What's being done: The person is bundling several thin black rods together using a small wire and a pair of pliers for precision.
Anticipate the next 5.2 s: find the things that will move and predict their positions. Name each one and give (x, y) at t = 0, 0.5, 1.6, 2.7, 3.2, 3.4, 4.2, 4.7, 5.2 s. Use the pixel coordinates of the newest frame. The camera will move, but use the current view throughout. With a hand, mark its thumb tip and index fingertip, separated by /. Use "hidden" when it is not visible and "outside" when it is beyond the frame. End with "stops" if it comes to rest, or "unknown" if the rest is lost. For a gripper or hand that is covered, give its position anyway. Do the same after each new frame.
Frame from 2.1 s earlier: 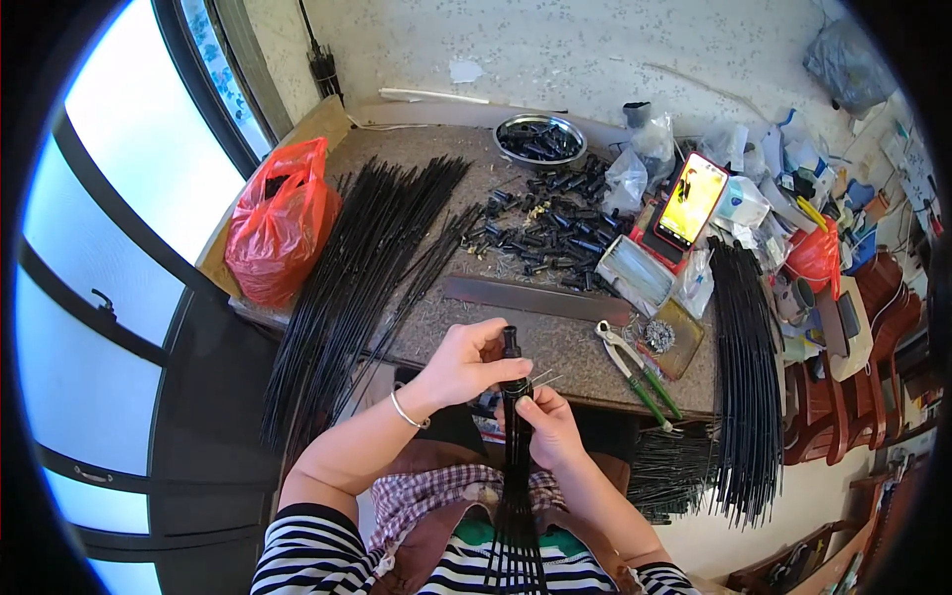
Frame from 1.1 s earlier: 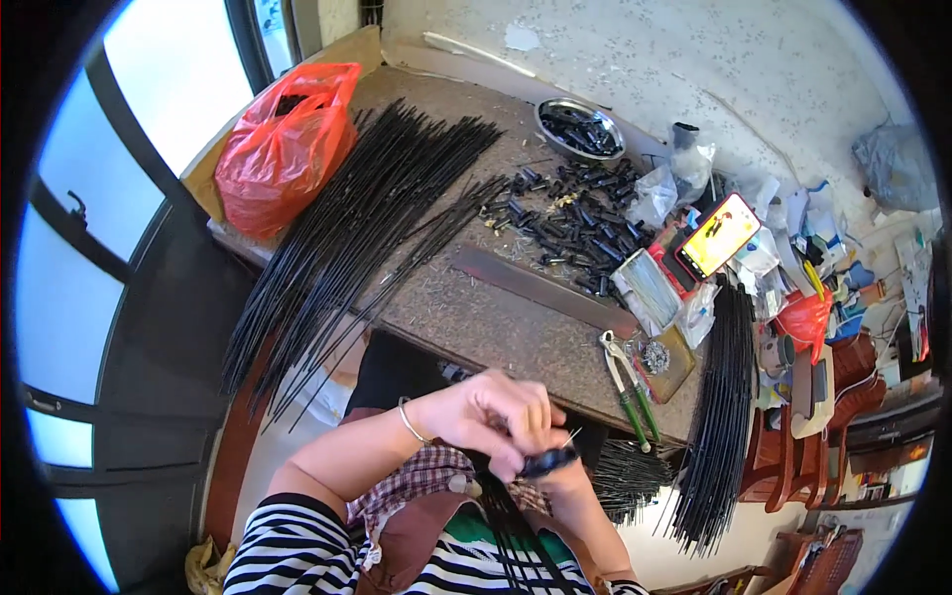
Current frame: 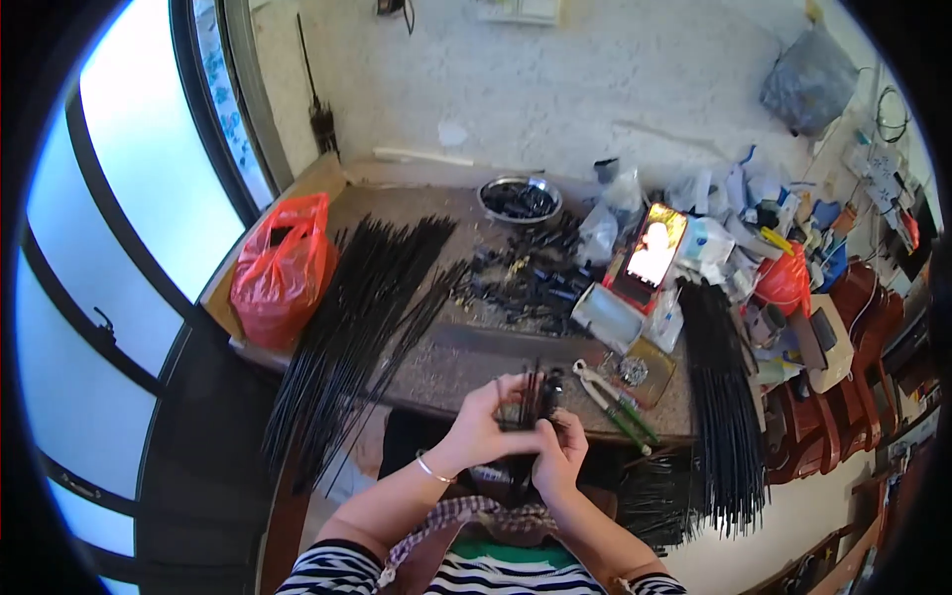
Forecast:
bundle of thin black rods with wire and plastic sleeve: (530, 431) (500, 449) (499, 410) (477, 365) (472, 379) (422, 378) (480, 355) (471, 351) (481, 361)
green-handled pliers: (610, 403) (610, 403) (610, 403) (581, 419) (539, 444) (520, 459) (571, 420) (566, 415) (550, 456)
left hand: (543, 437)/(541, 396) (513, 480)/(522, 454) (530, 433)/(527, 422) (545, 431)/(499, 321) (535, 449)/(510, 364) (486, 468)/(482, 374) (540, 444)/(518, 367) (538, 445)/(510, 358) (538, 419)/(513, 383)
right hand: (550, 438)/(559, 427) (523, 481)/(532, 468) (527, 436)/(543, 426) (621, 477)/(627, 464) (562, 508)/(563, 463) (557, 505)/(557, 481) (577, 483)/(585, 439) (588, 463)/(597, 425) (565, 507)/(539, 474)

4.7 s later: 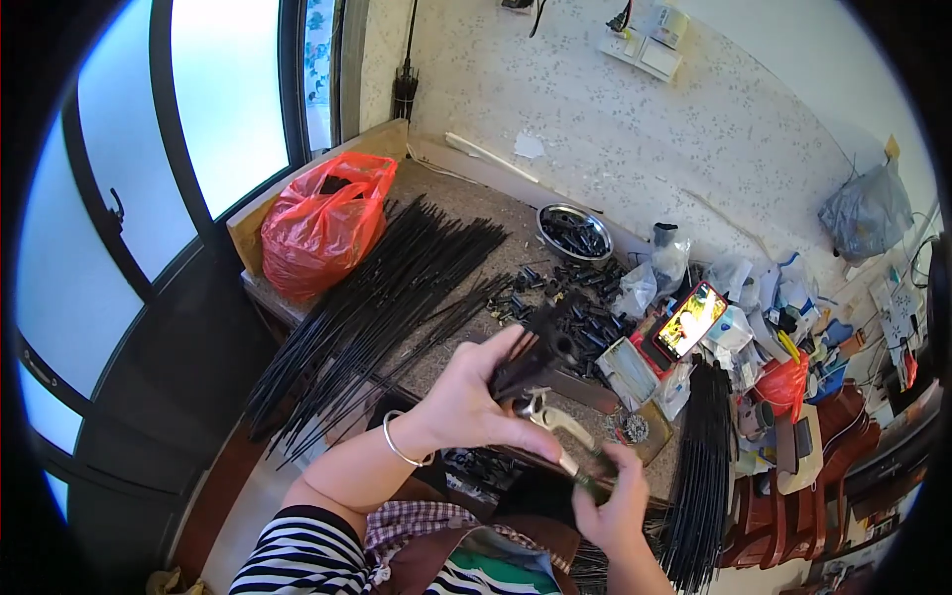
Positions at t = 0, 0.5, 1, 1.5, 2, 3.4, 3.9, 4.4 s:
bundle of thin black rods with wire and plastic sleeve: (524, 366) (528, 378) (506, 390) (475, 393) (484, 390) (503, 379) (509, 378) (522, 394)
green-handled pliers: (571, 449) (546, 484) (547, 471) (523, 476) (588, 448) (569, 441) (579, 440) (552, 488)
left hand: (562, 474)/(558, 384) (569, 450)/(552, 408) (566, 442)/(552, 400) (531, 438)/(515, 398) (519, 452)/(514, 425) (548, 472)/(540, 374) (559, 472)/(550, 385) (573, 469)/(551, 425)
right hand: (581, 500)/(603, 467) (550, 537)/(533, 500) (544, 514)/(556, 493) (526, 531)/(538, 502) (603, 519)/(617, 508) (579, 501)/(593, 467) (589, 480)/(617, 451) (563, 532)/(542, 489)

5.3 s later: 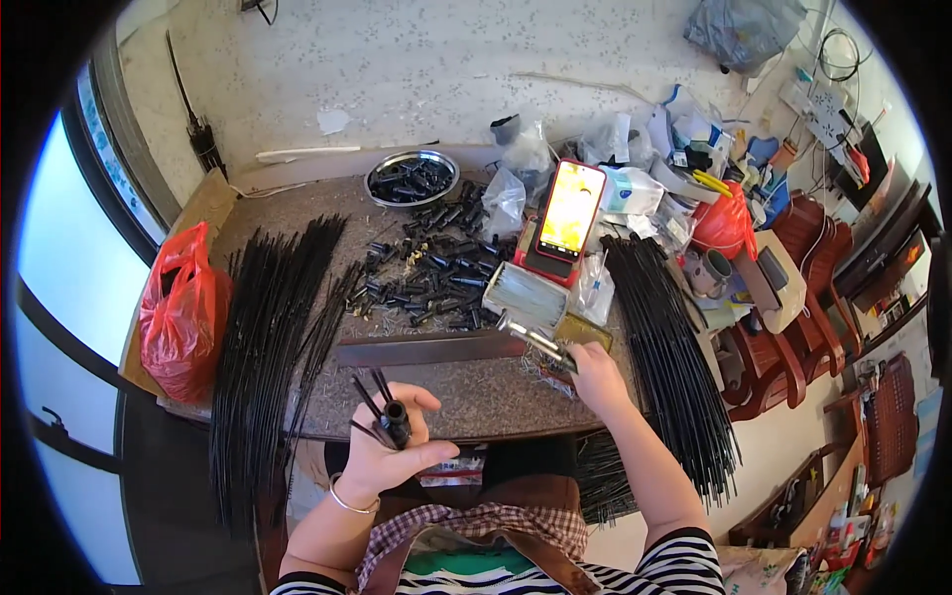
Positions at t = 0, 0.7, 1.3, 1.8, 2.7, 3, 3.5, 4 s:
bundle of thin black rods with wire and plastic sleeve: (391, 427) (435, 447) (473, 444) (512, 496) (475, 445) (477, 434) (379, 423) (405, 425)
green-handled pliers: (547, 348) (596, 319) (565, 388) (635, 417) (582, 395) (592, 432) (489, 470) (507, 469)
left hand: (464, 468)/(441, 425) (493, 484)/(484, 443) (537, 476)/(504, 400) (558, 528)/(529, 431) (541, 493)/(502, 413) (543, 493)/(516, 403) (459, 482)/(429, 403) (475, 455)/(443, 429)
right hand: (585, 378)/(584, 365) (586, 355)/(596, 343) (512, 459)/(527, 434) (545, 449)/(569, 427) (504, 466)/(523, 442) (505, 458)/(532, 431) (522, 518)/(509, 506) (539, 514)/(525, 498)

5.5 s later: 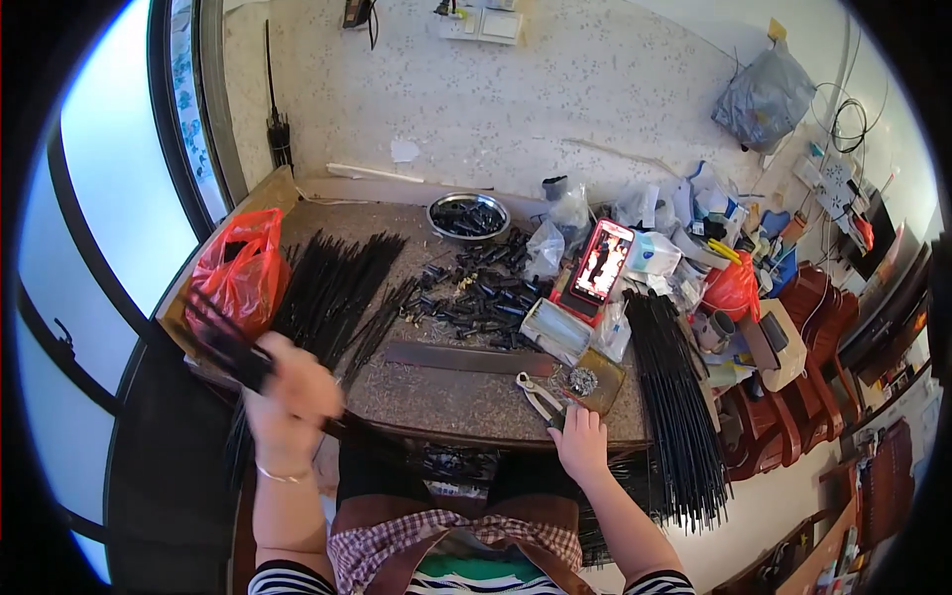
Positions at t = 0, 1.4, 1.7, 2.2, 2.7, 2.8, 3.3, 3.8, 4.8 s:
bundle of thin black rods with wire and plastic sleeve: (290, 390) (510, 481) (527, 431) (518, 433) (509, 426) (493, 437) (484, 459) (488, 460) (499, 464)
small black plastic cap: hidden hidden hidden hidden (508, 334) (510, 361) (495, 418) (506, 427) (514, 428)
left hand: (285, 397)/(295, 402) (540, 495)/(523, 480) (519, 376)/(520, 370) (502, 309)/(500, 311) (502, 335)/(514, 328) (506, 371)/(521, 357) (489, 428)/(506, 415) (499, 433)/(515, 423) (524, 462)/(510, 432)
right hand: (561, 449)/(582, 427) (565, 482)/(568, 467) (599, 410)/(600, 400) (575, 428)/(568, 415) (547, 417)/(543, 405) (531, 427)/(528, 417) (525, 443)/(534, 427) (538, 447)/(543, 428) (533, 456)/(538, 437)

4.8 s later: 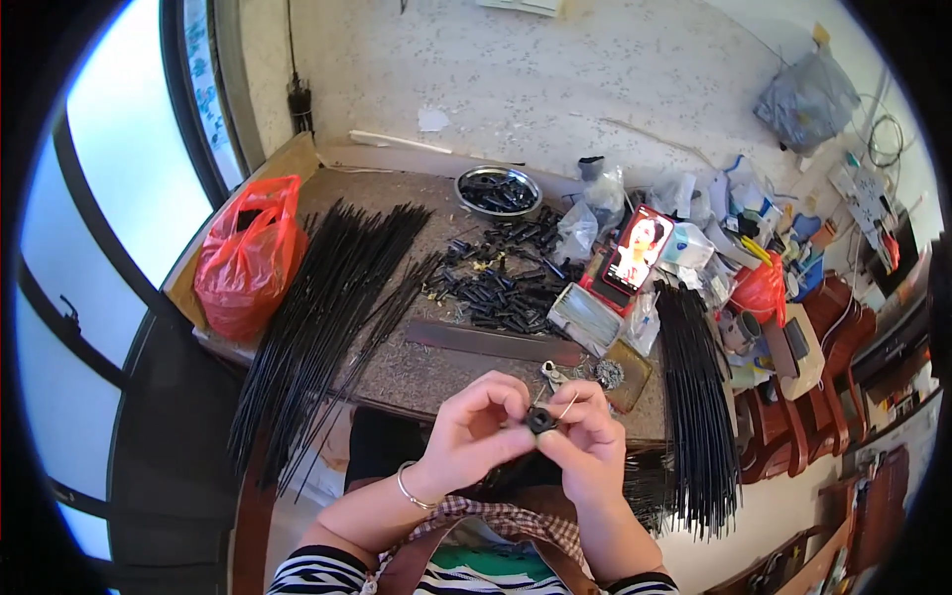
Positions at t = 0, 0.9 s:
bundle of thin black rods with wire and plastic sleeve: (521, 458) (483, 470)
small black plastic cap: (540, 421) (477, 433)
left hand: (547, 459)/(535, 425) (475, 462)/(501, 459)
right hand: (556, 452)/(564, 432) (515, 473)/(545, 424)

